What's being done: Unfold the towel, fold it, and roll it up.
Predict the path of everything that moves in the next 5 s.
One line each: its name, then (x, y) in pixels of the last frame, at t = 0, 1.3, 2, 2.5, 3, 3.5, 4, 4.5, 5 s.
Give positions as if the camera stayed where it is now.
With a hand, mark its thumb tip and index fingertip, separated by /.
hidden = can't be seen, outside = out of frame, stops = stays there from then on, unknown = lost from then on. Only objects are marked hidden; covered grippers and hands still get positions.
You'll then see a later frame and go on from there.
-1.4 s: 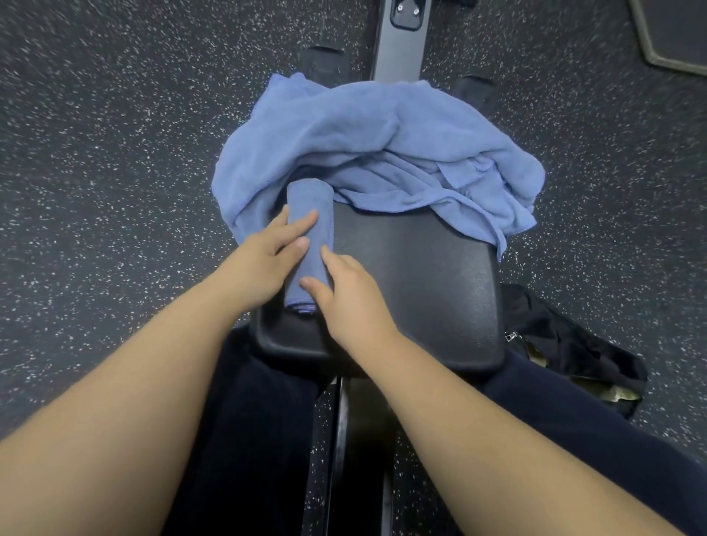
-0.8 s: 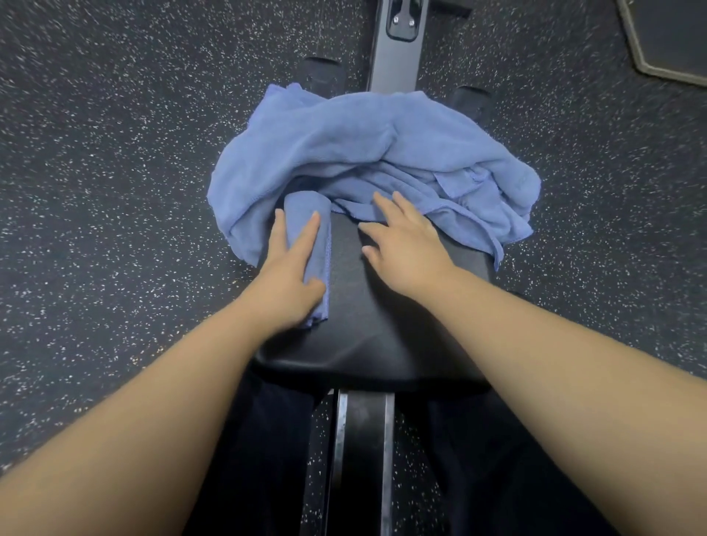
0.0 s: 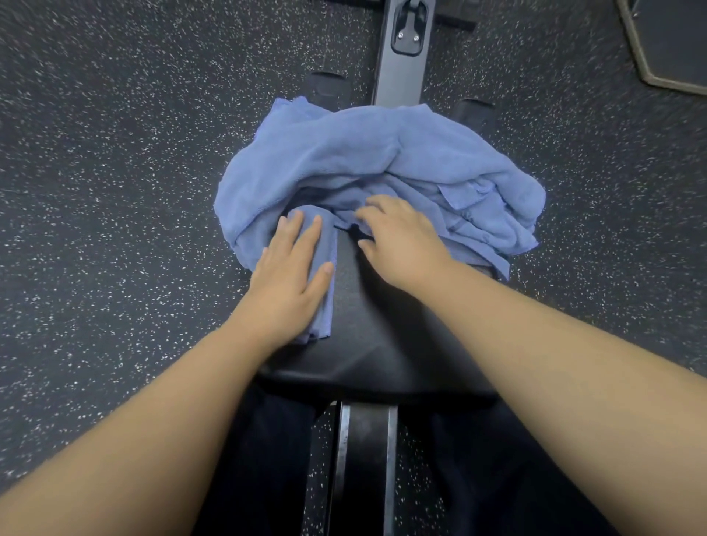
rolled blue towel: (313, 273) (295, 278) stops
blue microfiber towel: (376, 146) (349, 127) outside hidden hidden hidden hidden hidden hidden
pile of blue towels: (414, 199) (362, 192) stops
left hand: (333, 257)/(316, 213) (245, 106)/(263, 78) unknown
right hand: (362, 236)/(358, 210) (360, 187)/(373, 135) unknown

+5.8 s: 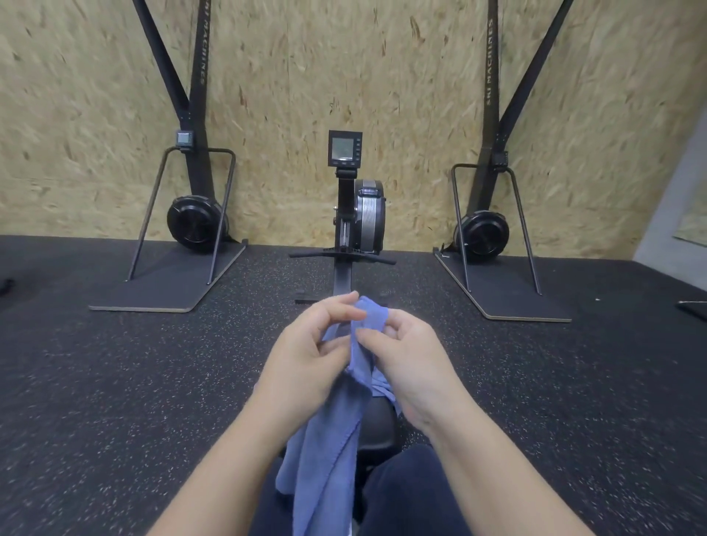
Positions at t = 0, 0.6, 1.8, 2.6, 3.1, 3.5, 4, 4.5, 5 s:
blue microfiber towel: (334, 425) (348, 429) (384, 413) (380, 384) (380, 384) (379, 382) (366, 433) (374, 428) (353, 440)
left hand: (350, 344)/(367, 323) (361, 337)/(354, 342) (352, 330)/(350, 335) (279, 317)/(282, 301) (272, 321)/(282, 320) (285, 305)/(271, 321) (313, 284)/(322, 292) (359, 328)/(376, 319) (370, 322)/(356, 326)
right hand: (355, 332)/(347, 318) (366, 328)/(338, 330) (441, 292)/(416, 300) (499, 310)/(488, 307) (491, 300)/(478, 302) (505, 304)/(490, 303) (436, 279)/(448, 312) (384, 307)/(363, 307) (376, 314)/(350, 318)

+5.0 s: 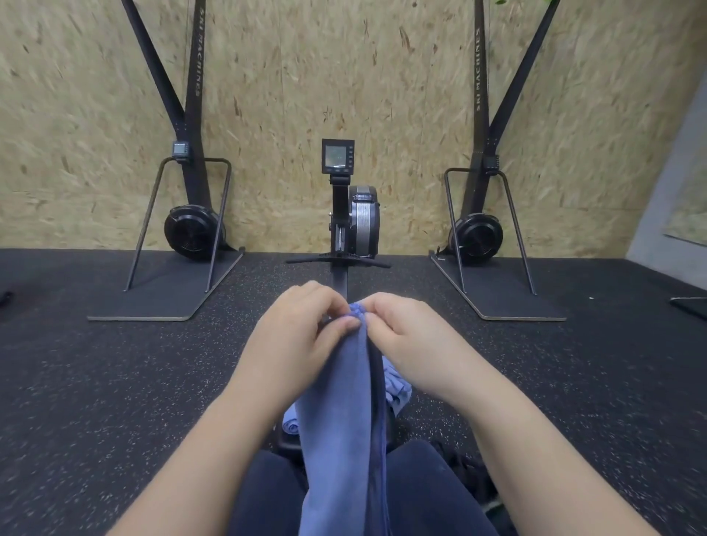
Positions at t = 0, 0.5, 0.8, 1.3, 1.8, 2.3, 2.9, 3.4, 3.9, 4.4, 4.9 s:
blue microfiber towel: (345, 425) (361, 420) (379, 396) (365, 375) (342, 387) (338, 396) (340, 404) (339, 391) (342, 389) (344, 386) (346, 393)
left hand: (357, 317)/(346, 322) (354, 319)/(352, 317) (355, 335)/(340, 338) (332, 302)/(325, 291) (314, 331)/(303, 327) (322, 364)/(314, 364) (327, 389)/(331, 377) (320, 360)/(322, 356) (335, 365)/(321, 345) (350, 438)/(350, 397) (321, 445)/(344, 424)
right hand: (364, 310)/(340, 315) (369, 307)/(355, 308) (405, 277)/(391, 281) (422, 279)/(409, 283) (377, 317)/(384, 310) (373, 370)/(368, 365) (373, 394)/(364, 385) (364, 365)/(362, 365) (360, 365)/(374, 348) (349, 422)/(352, 391) (358, 440)/(351, 416)

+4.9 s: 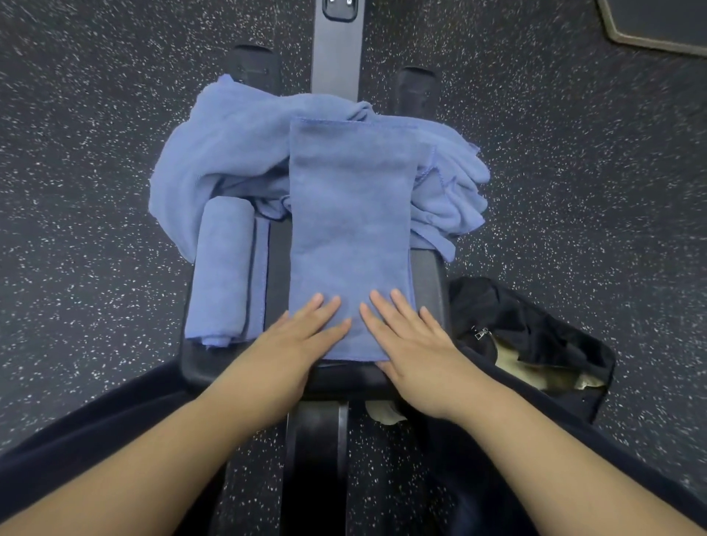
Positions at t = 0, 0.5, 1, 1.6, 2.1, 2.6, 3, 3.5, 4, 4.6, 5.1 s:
left hand: (290, 354)/(344, 313) (324, 376)/(335, 346) (332, 347)/(328, 337) (326, 320)/(328, 326) (293, 322)/(310, 317) (342, 355)/(327, 343) (313, 334)/(319, 334) (329, 355)/(325, 336) (322, 318)/(316, 316) (323, 302)/(311, 316) (296, 325)/(323, 311)
right hand: (371, 353)/(361, 296) (363, 367)/(383, 350) (360, 356)/(368, 339) (383, 326)/(382, 325) (362, 358)/(378, 320) (377, 333)/(391, 324) (384, 327)/(393, 320) (386, 357)/(377, 343) (389, 352)/(381, 329) (378, 300)/(379, 305) (396, 311)/(386, 309)

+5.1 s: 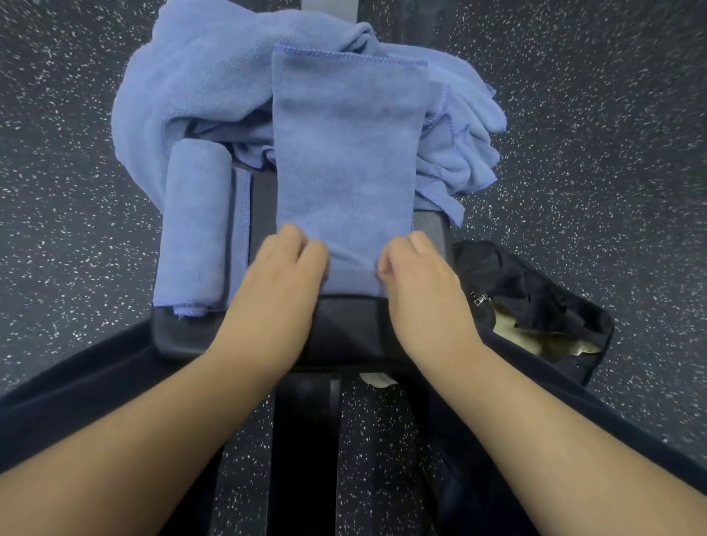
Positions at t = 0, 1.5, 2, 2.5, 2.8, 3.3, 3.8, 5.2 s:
blue microfiber towel: (346, 177) (350, 190) (350, 186) (352, 198) (348, 209) (343, 210) (352, 223) (345, 241)
left hand: (284, 287)/(314, 272) (320, 270)/(323, 260) (326, 282)/(319, 250) (329, 285)/(322, 252) (337, 274)/(321, 259) (327, 257)/(331, 249) (332, 290)/(327, 252) (347, 277)/(330, 246)
right hand: (395, 274)/(385, 272) (373, 289)/(366, 276) (366, 284)/(363, 257) (363, 255)/(351, 249) (362, 254)/(352, 252) (373, 295)/(357, 263) (347, 272)/(349, 259) (366, 258)/(359, 254)

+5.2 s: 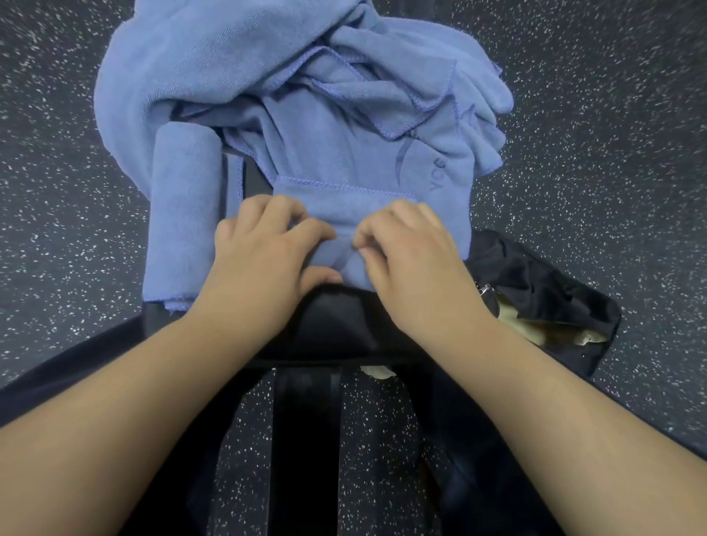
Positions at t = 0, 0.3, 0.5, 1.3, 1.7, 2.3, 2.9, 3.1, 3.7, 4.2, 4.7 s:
rolled blue towel: (186, 214) (186, 214) (186, 214) (186, 214) (186, 214) (214, 205) (198, 180) (203, 177) (207, 181) (211, 175) (215, 177)
blue microfiber towel: (342, 230) (341, 228) (340, 226) (345, 241) (342, 236) (305, 195) (276, 215) (283, 215) (280, 217) (284, 210) (285, 213)
left hand: (344, 268)/(327, 236) (339, 247)/(324, 220) (342, 255)/(317, 220) (337, 249)/(325, 220) (334, 219)/(327, 195) (221, 212)/(235, 156) (296, 215)/(246, 194) (306, 221)/(247, 196) (299, 224)/(244, 197) (310, 223)/(256, 132) (307, 220)/(305, 145)
right hand: (365, 248)/(358, 243) (363, 283)/(352, 238) (352, 264)/(351, 228) (359, 234)/(356, 225) (346, 284)/(356, 231) (297, 223)/(330, 191) (290, 232)/(288, 198) (321, 270)/(328, 219) (411, 193)/(413, 200) (346, 198)/(354, 145) (341, 154)/(332, 159)

